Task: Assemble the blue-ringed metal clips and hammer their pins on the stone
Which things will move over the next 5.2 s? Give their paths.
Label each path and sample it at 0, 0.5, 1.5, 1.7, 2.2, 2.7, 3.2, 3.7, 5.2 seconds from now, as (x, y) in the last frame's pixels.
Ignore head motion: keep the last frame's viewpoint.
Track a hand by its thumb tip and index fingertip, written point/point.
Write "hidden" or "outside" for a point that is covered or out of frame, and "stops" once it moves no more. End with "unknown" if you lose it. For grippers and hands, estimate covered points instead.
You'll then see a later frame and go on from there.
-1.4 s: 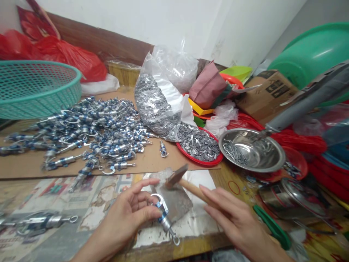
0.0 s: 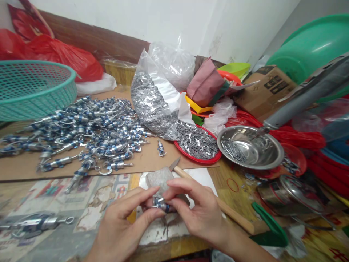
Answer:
blue-ringed metal clip: (161, 205) (160, 204) (157, 209) (160, 216) (159, 213) (159, 211) (157, 211) (159, 212) (45, 241)
blue-ringed metal clip: (80, 173) (80, 173) (80, 173) (80, 173) (80, 173) (80, 173) (80, 173) (80, 173) (81, 156)
left hand: (159, 207)/(162, 190) (159, 209)/(167, 195) (161, 210)/(148, 181) (161, 206)/(151, 178) (158, 205)/(148, 173) (158, 207)/(148, 174) (157, 207)/(157, 184) (156, 208)/(149, 200) (93, 158)/(88, 134)
right hand: (173, 199)/(166, 187) (171, 198)/(166, 199) (170, 206)/(165, 201) (197, 152)/(193, 150) (202, 143)/(198, 143) (164, 201)/(159, 205) (165, 219)/(157, 211) (199, 188)/(196, 184) (200, 147)/(199, 147)

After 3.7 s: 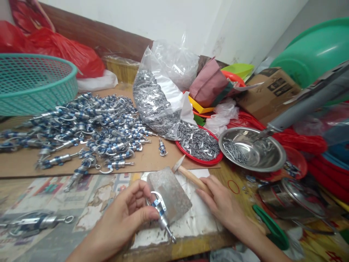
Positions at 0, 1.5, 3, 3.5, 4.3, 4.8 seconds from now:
wooden-handled hammer: (208, 191) (216, 194) stops
blue-ringed metal clip: (162, 213) (45, 240) stops
blue-ringed metal clip: (80, 171) (82, 154) (168, 226) (162, 215) stops
left hand: (159, 209)/(152, 200) (95, 156)/(90, 131) unknown
right hand: (201, 189)/(198, 185) (202, 147)/(201, 147) (182, 226)/(172, 224) (198, 159)/(192, 160) (172, 196)/(163, 202) (174, 198)/(165, 203)

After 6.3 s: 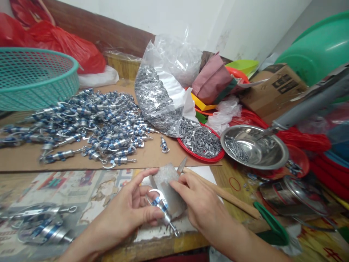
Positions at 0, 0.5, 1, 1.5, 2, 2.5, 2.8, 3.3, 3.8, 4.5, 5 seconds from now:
wooden-handled hammer: (219, 191) (219, 191) (216, 190) (219, 220) (218, 221) (212, 192) stops
blue-ringed metal clip: (162, 208) (162, 209) (162, 208) (163, 208) (163, 207) (165, 203) (166, 202) (168, 202) (167, 206) (166, 211) (163, 204)
left hand: (165, 211)/(157, 171) (167, 210)/(158, 171) (165, 210)/(158, 171) (165, 209)/(156, 171) (166, 209)/(157, 170) (164, 200)/(166, 203) (163, 196)/(166, 200) (162, 200)/(166, 194) (159, 204)/(163, 205) (163, 204)/(165, 209) (167, 201)/(153, 177)
right hand: (183, 191)/(169, 190) (162, 196)/(152, 198) (205, 186)/(203, 179) (229, 230)/(208, 203) (221, 227)/(201, 201) (199, 157)/(194, 158) (203, 146)/(204, 145) (174, 188)/(173, 195) (173, 220)/(168, 206) (179, 224)/(167, 222) (168, 210)/(165, 206)

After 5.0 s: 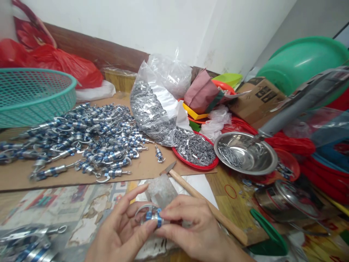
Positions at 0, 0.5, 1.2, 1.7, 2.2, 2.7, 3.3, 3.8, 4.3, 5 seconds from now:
wooden-handled hammer: (204, 203) (204, 203) (204, 203) (204, 203) (199, 197) (204, 213) (205, 202) stops
blue-ringed metal clip: (155, 217) (155, 220) (156, 221) (154, 223) (156, 222) (155, 222) (155, 224) (163, 217) (163, 219) (161, 217)
left hand: (158, 214)/(146, 189) (155, 211)/(149, 179) (153, 215)/(150, 179) (153, 215)/(150, 181) (153, 215)/(150, 181) (154, 216)/(148, 180) (153, 215)/(149, 181) (158, 212)/(161, 219) (160, 216)/(164, 215) (157, 212)/(161, 217)
right hand: (160, 223)/(157, 220) (190, 156)/(191, 153) (166, 202)/(154, 201) (157, 210)/(149, 215) (187, 190)/(184, 181) (215, 229)/(203, 203) (205, 212)/(195, 191) (192, 155)/(191, 151) (191, 157)/(189, 161) (168, 229)/(161, 217)

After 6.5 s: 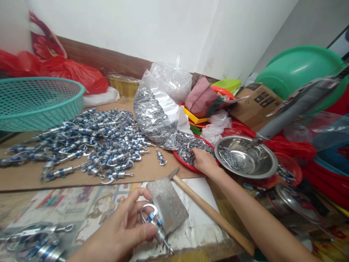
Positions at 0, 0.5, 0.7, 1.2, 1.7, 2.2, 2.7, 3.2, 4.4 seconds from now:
wooden-handled hammer: (208, 210) (208, 210) (208, 210) (201, 201) (212, 217) (205, 221) (208, 200) (218, 210) (218, 210)
blue-ringed metal clip: (156, 228) (157, 220) (156, 219) (157, 222) (157, 221) (156, 221) hidden hidden (44, 219)
blue-ringed metal clip: (60, 172) (60, 172) (60, 172) (60, 172) (60, 172) (60, 172) (60, 172) (78, 172) (160, 209)
right hand: (190, 155)/(190, 151) (169, 206)/(160, 211) (162, 227)/(155, 228) (190, 196)/(182, 185) (215, 229)/(202, 202) (200, 218)/(183, 201) (199, 187)/(194, 183) (192, 157)/(193, 155) (167, 205)/(166, 198)

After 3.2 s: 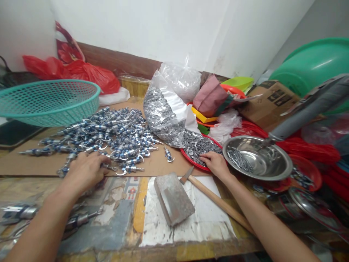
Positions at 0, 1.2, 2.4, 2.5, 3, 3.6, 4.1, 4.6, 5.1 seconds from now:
blue-ringed metal clip: (95, 163) (170, 196) (173, 205) (173, 206) (174, 207) (174, 207) (168, 201) (166, 210) (166, 207)
left hand: (109, 162)/(111, 166) (169, 200)/(160, 166) (171, 212)/(174, 214) (172, 213)/(176, 218) (170, 211)/(178, 207) (166, 205)/(168, 212) (164, 203)/(156, 180) (164, 200)/(158, 177) (164, 198)/(155, 174)
right hand: (199, 155)/(200, 153) (175, 197)/(174, 190) (176, 212)/(170, 208) (176, 208)/(174, 207) (175, 208)/(182, 203) (183, 224)/(169, 220) (170, 218)/(164, 214) (201, 157)/(201, 155) (173, 193)/(173, 194)

